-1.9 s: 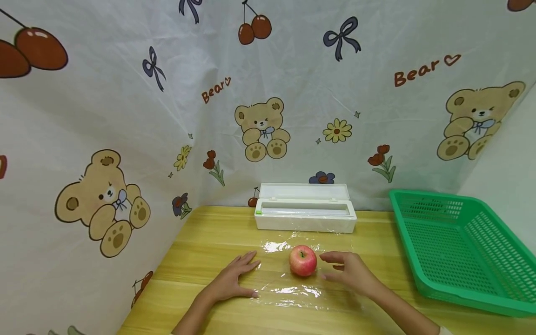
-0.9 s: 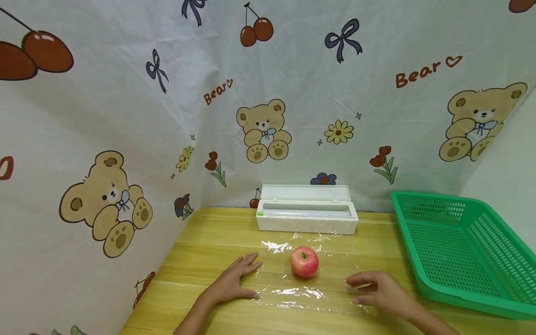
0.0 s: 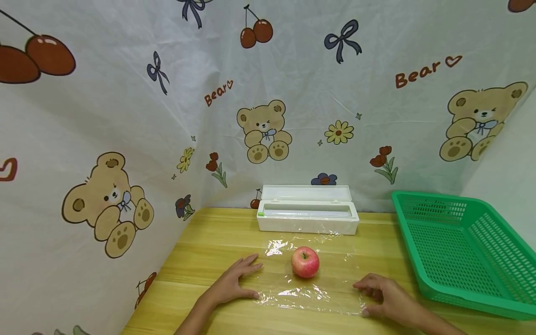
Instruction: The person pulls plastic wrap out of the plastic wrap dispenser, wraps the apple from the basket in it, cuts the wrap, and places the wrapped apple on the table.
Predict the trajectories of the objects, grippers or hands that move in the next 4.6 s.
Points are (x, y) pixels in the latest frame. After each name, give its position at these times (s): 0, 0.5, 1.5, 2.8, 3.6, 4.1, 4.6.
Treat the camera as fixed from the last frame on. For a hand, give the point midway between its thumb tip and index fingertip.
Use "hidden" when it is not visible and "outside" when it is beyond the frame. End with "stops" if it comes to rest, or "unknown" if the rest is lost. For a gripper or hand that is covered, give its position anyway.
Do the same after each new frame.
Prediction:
clear plastic wrap sheet: (307, 274) (307, 274) (310, 274) (309, 265) (309, 258) (309, 254) (308, 252)
left hand: (264, 282) (264, 295) (264, 295) (269, 270) (265, 261) (264, 259) (263, 255)
right hand: (362, 301) (364, 306) (364, 305) (358, 272) (359, 260) stops

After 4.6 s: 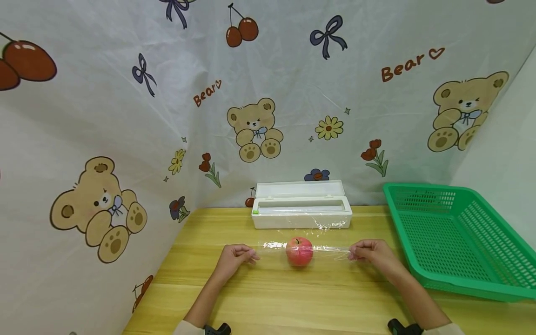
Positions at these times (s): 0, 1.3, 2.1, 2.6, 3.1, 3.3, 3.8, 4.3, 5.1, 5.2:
left hand: (258, 253) (261, 256) (256, 237) (287, 246) (301, 253) (301, 253) (301, 251) (302, 249) (300, 242) (300, 242)
right hand: (356, 250) (352, 256) (352, 256) (352, 256) (352, 256) (352, 256) (357, 248) (335, 242) (311, 245) (309, 246)

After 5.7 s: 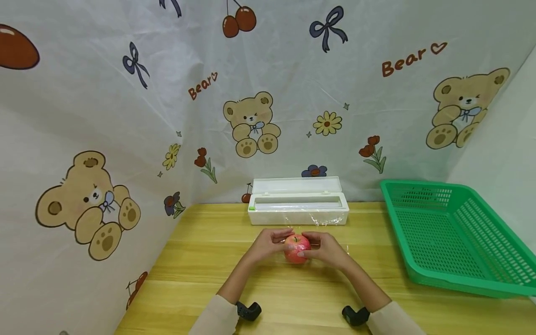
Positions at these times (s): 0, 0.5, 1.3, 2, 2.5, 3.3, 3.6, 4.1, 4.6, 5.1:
red apple: (296, 248) (297, 249) (299, 250) (298, 250) (299, 249) (298, 248) (298, 246) (296, 242) (297, 237) (296, 237)
clear plastic wrap sheet: (301, 240) (301, 238) (300, 233) (299, 232) (301, 232) (300, 231) (300, 230) (298, 228) stops
left hand: (295, 239) (296, 238) (297, 236) (295, 248) (299, 255) (300, 251) (300, 250) (300, 244) (300, 238) (299, 236)
right hand: (304, 245) (304, 243) (305, 245) (306, 245) (306, 243) (306, 240) (305, 240) (308, 231) (306, 234) (302, 240)

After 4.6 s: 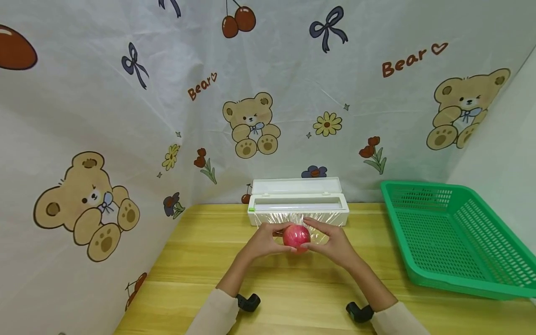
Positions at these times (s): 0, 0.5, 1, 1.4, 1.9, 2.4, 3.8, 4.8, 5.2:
red apple: (296, 238) (296, 238) (296, 239) (297, 242) (298, 244) (298, 246) stops
left hand: (300, 239) (299, 237) (300, 238) (300, 240) (301, 243) (302, 243) (302, 254) stops

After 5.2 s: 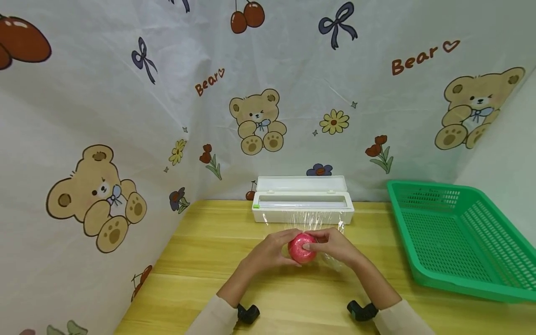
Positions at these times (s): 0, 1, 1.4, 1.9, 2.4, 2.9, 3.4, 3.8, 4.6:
left hand: (307, 253) (307, 253) (306, 253) (305, 253) (304, 252) (302, 251) (302, 251) (299, 242) (303, 245)
right hand: (308, 241) (307, 242) (307, 248) (305, 248) stops

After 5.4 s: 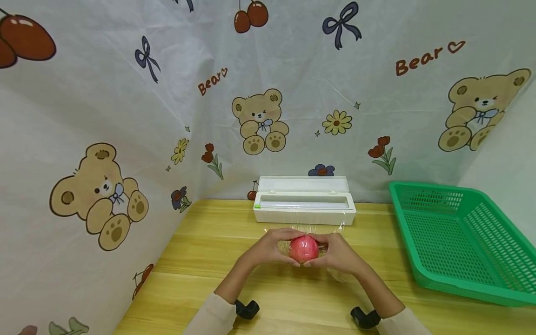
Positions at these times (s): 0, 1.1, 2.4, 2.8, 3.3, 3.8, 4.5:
left hand: (307, 252) (301, 240) (305, 243) (305, 242) (305, 251) stops
right hand: (307, 253) (310, 241) (309, 245) (309, 245) (311, 245) stops

